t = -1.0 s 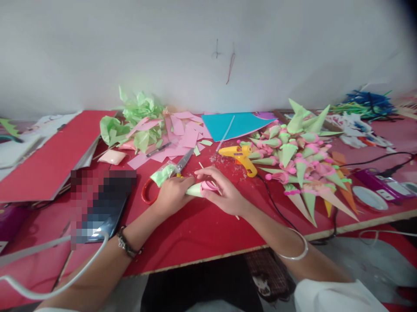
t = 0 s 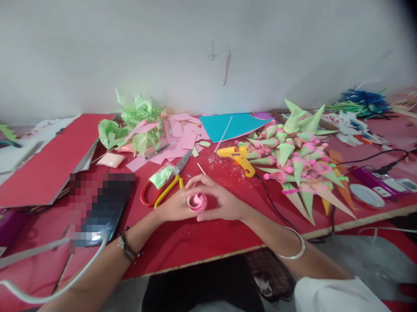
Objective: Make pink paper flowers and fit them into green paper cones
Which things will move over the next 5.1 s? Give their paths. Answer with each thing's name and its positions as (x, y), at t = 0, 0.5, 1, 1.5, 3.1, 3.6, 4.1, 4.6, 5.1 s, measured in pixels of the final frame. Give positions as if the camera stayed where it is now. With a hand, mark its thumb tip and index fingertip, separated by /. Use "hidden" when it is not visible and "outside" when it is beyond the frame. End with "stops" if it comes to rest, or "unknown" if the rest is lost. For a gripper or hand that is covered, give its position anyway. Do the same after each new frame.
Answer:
green paper cone with pink swirl top: (197, 203) (201, 191) (190, 186) (189, 186) (193, 201) (197, 193) (195, 193) (198, 194) (203, 179)
left hand: (208, 210)/(206, 203) (209, 202)/(203, 202) (207, 198)/(197, 208) (206, 196)/(196, 209) (204, 207)/(200, 208) (205, 203)/(198, 206) (203, 204)/(196, 206) (204, 201)/(198, 204) (205, 199)/(203, 205)
right hand: (195, 221)/(183, 199) (196, 204)/(193, 191) (209, 198)/(195, 187) (207, 199)/(192, 186) (195, 222)/(181, 194) (195, 207)/(192, 186) (193, 209)/(187, 185) (194, 204)/(187, 191) (197, 192)/(195, 186)

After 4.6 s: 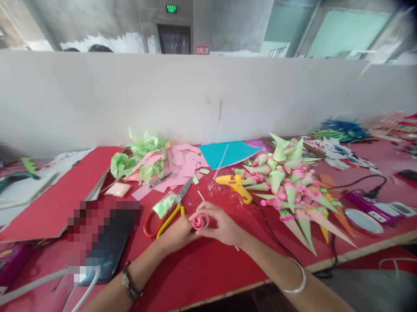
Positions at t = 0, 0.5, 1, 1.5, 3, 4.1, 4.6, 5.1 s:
green paper cone with pink swirl top: (199, 223) (205, 209) (207, 209) (206, 214) (225, 294) stops
packet of light green clay: (165, 205) (165, 205) (165, 205) (165, 205) (186, 224) (189, 227) (191, 230) (192, 233)
left hand: (205, 230)/(200, 234) (206, 228)/(205, 235) (206, 225)/(207, 231) (202, 220)/(199, 227) (193, 223)/(190, 210) (195, 225)/(193, 204) (190, 226)/(195, 205) (200, 229)/(194, 215)
right hand: (196, 234)/(190, 220) (199, 222)/(197, 215) (199, 218)/(200, 219) (199, 216)/(197, 212) (196, 227)/(190, 223) (193, 232)/(186, 222) (189, 235)/(183, 224) (195, 232)/(185, 231)

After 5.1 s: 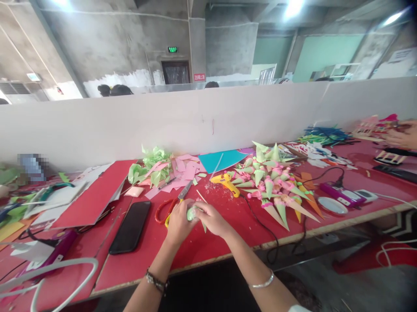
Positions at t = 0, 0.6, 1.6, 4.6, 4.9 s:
packet of light green clay: (192, 213) (209, 207) (200, 213) (166, 204) (166, 204)
left hand: (197, 211)/(193, 202) (200, 220)/(201, 218) (193, 208)/(192, 205) unknown
right hand: (192, 209)/(186, 209) (213, 191)/(214, 204) (201, 210)/(200, 208) (171, 272)/(170, 223) (185, 238)/(184, 205)

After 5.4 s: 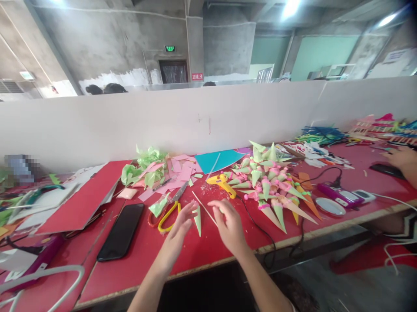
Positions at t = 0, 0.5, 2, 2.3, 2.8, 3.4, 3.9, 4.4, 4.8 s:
green paper cone with pink swirl top: (197, 218) (193, 228) (194, 207) (196, 212) (201, 216) stops
small light green clay ball: (210, 224) (224, 215) (221, 212) (221, 210) (216, 214) (218, 216) (219, 216) (218, 213) (217, 212)
left hand: (188, 215)/(192, 202) (196, 210)/(189, 192) (195, 211)/(193, 195) (197, 216)/(197, 198) (202, 219)/(202, 202) (203, 221)/(204, 205) (204, 223)/(205, 207) (203, 220)/(204, 206) (201, 219)/(203, 207)
right hand: (215, 211)/(207, 206) (219, 211)/(218, 217) (221, 214)/(216, 209) (220, 213)/(219, 206) (214, 215)/(213, 212) (214, 217)/(212, 214) (215, 217)/(212, 216) (218, 216)/(215, 209) (217, 215)/(215, 208)

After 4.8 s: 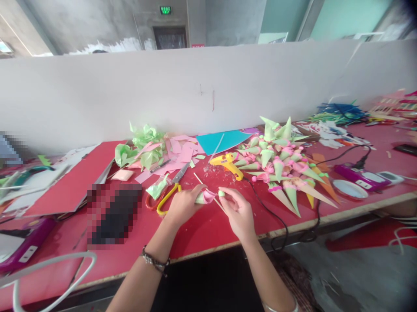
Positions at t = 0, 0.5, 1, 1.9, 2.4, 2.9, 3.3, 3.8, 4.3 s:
green paper cone with pink swirl top: (205, 198) (205, 199) (204, 198) (203, 198) (203, 199) (204, 199) (194, 189) (208, 191) (208, 191)
small light green clay ball: (222, 193) (219, 195) (218, 195) (217, 194) (218, 196) (217, 196) (206, 181) (216, 180) (216, 180)
left hand: (202, 201)/(205, 188) (203, 202)/(205, 192) (203, 201)/(204, 192) (202, 200)/(203, 194) (202, 201)/(203, 195) (202, 201)/(204, 193) (194, 195)/(195, 180) (189, 182)/(186, 171) (169, 182)/(161, 175)
right hand: (221, 197)/(219, 190) (219, 199)/(216, 192) (220, 197)/(218, 187) (218, 198)/(216, 194) (217, 199)/(216, 192) (216, 199)/(215, 192) (217, 199)/(218, 190) (216, 200)/(213, 193) (215, 200)/(211, 199)

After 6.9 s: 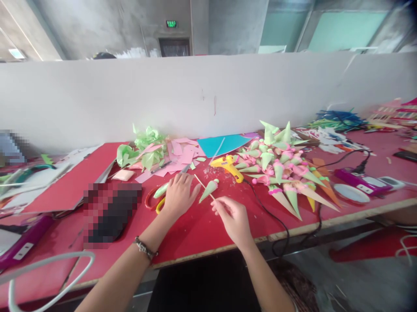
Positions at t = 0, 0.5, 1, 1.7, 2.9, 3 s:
green paper cone with pink swirl top: (210, 188) (214, 187) (194, 181) (185, 179) (186, 187) (187, 186)
small light green clay ball: (216, 181) (220, 180) (202, 166) (191, 159) stops
left hand: (199, 185)/(195, 179) (216, 192)/(210, 190) (196, 177)/(200, 187) (190, 173)/(198, 180) stops
right hand: (215, 202)/(212, 206) (217, 202)/(215, 202) (216, 201)/(215, 199) (197, 174)/(194, 175) stops

